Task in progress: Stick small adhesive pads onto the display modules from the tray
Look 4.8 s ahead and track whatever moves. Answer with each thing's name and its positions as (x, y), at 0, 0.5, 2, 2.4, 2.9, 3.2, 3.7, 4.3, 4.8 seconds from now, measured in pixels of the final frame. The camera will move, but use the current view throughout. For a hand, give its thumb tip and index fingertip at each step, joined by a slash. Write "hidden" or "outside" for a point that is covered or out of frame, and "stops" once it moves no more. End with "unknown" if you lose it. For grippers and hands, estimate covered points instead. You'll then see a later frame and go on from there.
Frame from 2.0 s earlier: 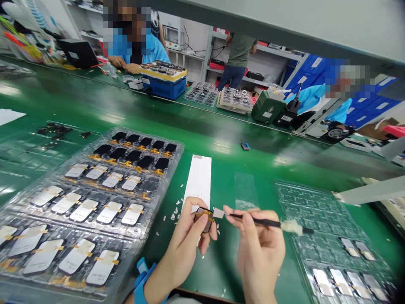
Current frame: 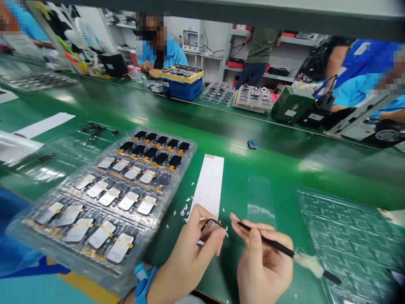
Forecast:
black tweezers with taped handle: (282, 248) (284, 256) (277, 253) (275, 251) (281, 250) (259, 272) (241, 262) (240, 257) (231, 255)
display module with orange flex cable: (211, 228) (161, 175) (162, 180) stops
display module with orange flex cable: (127, 146) (127, 146) hidden (127, 144) (144, 157) (183, 228) (215, 223) stops
left hand: (222, 225)/(213, 231) (170, 171)/(164, 178) (134, 152)/(144, 144) (132, 144)/(129, 139) (148, 164)/(152, 162) (189, 231)/(191, 231) (225, 222)/(227, 226) (224, 217)/(222, 225) (225, 221)/(224, 227)
right hand: (253, 229)/(260, 234) (254, 235)/(264, 242) (251, 231)/(260, 241) (249, 230)/(259, 239) (253, 233)/(255, 233) (236, 241)/(231, 238) (236, 227)/(230, 218) (236, 223)/(231, 219) (229, 225)/(224, 218)

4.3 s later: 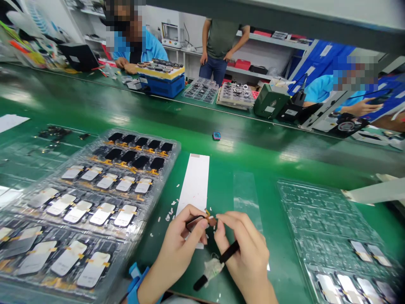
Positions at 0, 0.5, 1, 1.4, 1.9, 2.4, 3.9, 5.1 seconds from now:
black tweezers with taped handle: (225, 256) (217, 256) (230, 240) (233, 236) (245, 234) (245, 237) (240, 233) (216, 151)
display module with orange flex cable: (197, 222) (197, 224) (194, 219) (199, 225) (210, 235) (208, 238) (201, 234) (187, 221)
left hand: (209, 218)/(208, 226) (209, 222)/(210, 227) (200, 214)/(199, 222) (202, 215)/(203, 224) (211, 230)/(205, 236) (211, 230)/(207, 236) (211, 228)/(207, 233) (199, 223)/(204, 224)
right hand: (221, 222)/(216, 219) (214, 225)/(208, 219) (222, 217)/(219, 218) (225, 216)/(220, 222) (215, 229)/(214, 236) (216, 232)/(214, 238) (213, 224)/(216, 232) (205, 147)/(206, 147)

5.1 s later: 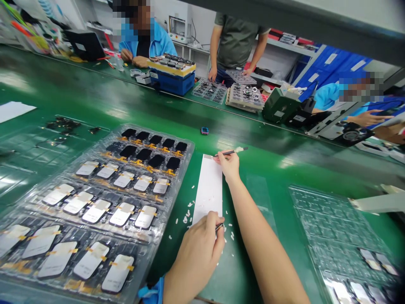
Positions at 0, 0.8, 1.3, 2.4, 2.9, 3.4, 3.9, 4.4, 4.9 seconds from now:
black tweezers with taped handle: (228, 153) (231, 159) (229, 165) (285, 209) (268, 239) (265, 237) (265, 236) (263, 300) (331, 274)
display module with orange flex cable: (218, 227) (212, 219) (212, 208) (208, 220) (211, 225) (213, 226) (211, 228) (210, 227) (218, 232)
small grey adhesive pad: (214, 159) (210, 178) (215, 185) (221, 198) (214, 228) (216, 230) (215, 233) hidden hidden
left hand: (219, 227)/(223, 228) (213, 220)/(219, 212) (214, 210)/(218, 200) (212, 213)/(208, 209) (207, 215)/(211, 216) (210, 216)/(212, 220) (213, 216)/(209, 218) (221, 222)/(211, 221) (224, 224)/(217, 225)
right hand: (218, 149)/(218, 148) (220, 159)/(219, 159) (217, 170)/(224, 166) (245, 200)/(253, 202) (242, 226)/(248, 232) (241, 226)/(247, 230) (243, 226)/(247, 230) (241, 276)/(240, 270) (309, 243)/(306, 236)

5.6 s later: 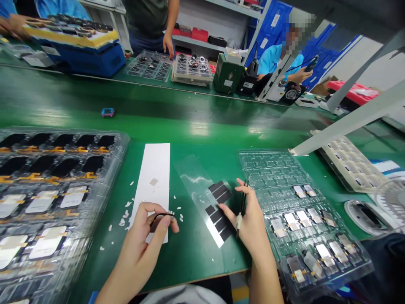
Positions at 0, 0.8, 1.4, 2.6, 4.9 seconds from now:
black tweezers with taped handle: (242, 209) (234, 229) (248, 222) (273, 240) hidden
display module with orange flex cable: (162, 221) (158, 219) hidden (179, 228) (10, 162)
long clear film with black pads: (206, 201) (203, 195) (204, 200) (193, 187) (193, 187)
short clear film with black pads: (220, 192) (218, 205) (227, 191) (224, 198) (224, 198)
left hand: (169, 214)/(163, 217) (166, 211)/(163, 216) (207, 241)/(218, 233) (172, 218)/(179, 225) (27, 155)/(18, 150)
right hand: (222, 204)/(232, 192) (208, 215)/(222, 207) (237, 205)/(234, 203) (252, 214)/(260, 211) unknown

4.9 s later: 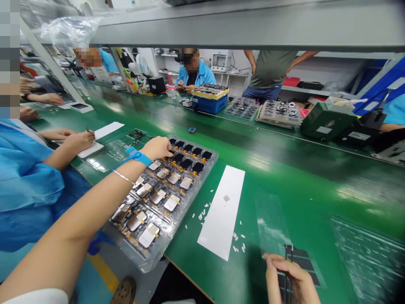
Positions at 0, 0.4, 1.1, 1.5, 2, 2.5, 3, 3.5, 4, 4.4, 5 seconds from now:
black tweezers with taped handle: hidden (306, 297) (266, 296) (258, 285) (262, 275) (264, 260) (285, 268) (281, 265) (281, 273) (279, 264) (297, 224)
display module with orange flex cable: (170, 152) (167, 152) (160, 151) stops
display module with orange flex cable: (179, 157) (182, 153) (231, 234) (231, 234) (225, 226) (221, 222) (231, 238) (231, 239) (231, 237) (233, 237) (227, 229)
left hand: (174, 150)/(172, 147) (181, 159)/(187, 153) (239, 233)/(241, 239) (236, 233)/(240, 238) (231, 225)/(235, 231) (226, 219)/(227, 223) (237, 240)/(233, 238) (238, 240)/(236, 241) (237, 235)/(236, 240) (241, 238)/(236, 238) (231, 229)/(233, 231)

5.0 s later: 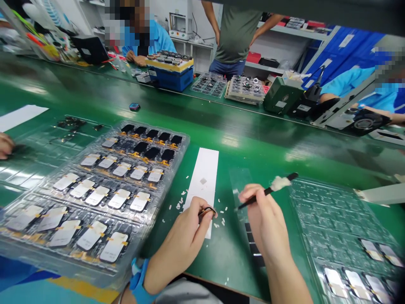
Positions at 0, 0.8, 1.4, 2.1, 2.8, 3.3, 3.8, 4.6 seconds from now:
black tweezers with taped handle: (267, 192) (236, 167) (261, 208) (267, 211) (263, 208) (264, 208) (257, 206) (258, 207)
display module with orange flex cable: (206, 212) (201, 205) (202, 199) (207, 202) stops
small grey adhesive pad: (203, 181) (201, 180) (219, 202) (226, 208) (225, 212) stops
left hand: (209, 211)/(212, 212) (202, 206)/(206, 207) (217, 206)/(200, 192) (224, 209)/(210, 195) (223, 211)/(212, 198) stops
right hand: (255, 189)/(240, 197) (222, 167)/(230, 167) (249, 202)/(255, 203) (255, 205)/(261, 206) (253, 204)/(258, 205) (252, 203)/(258, 204) stops

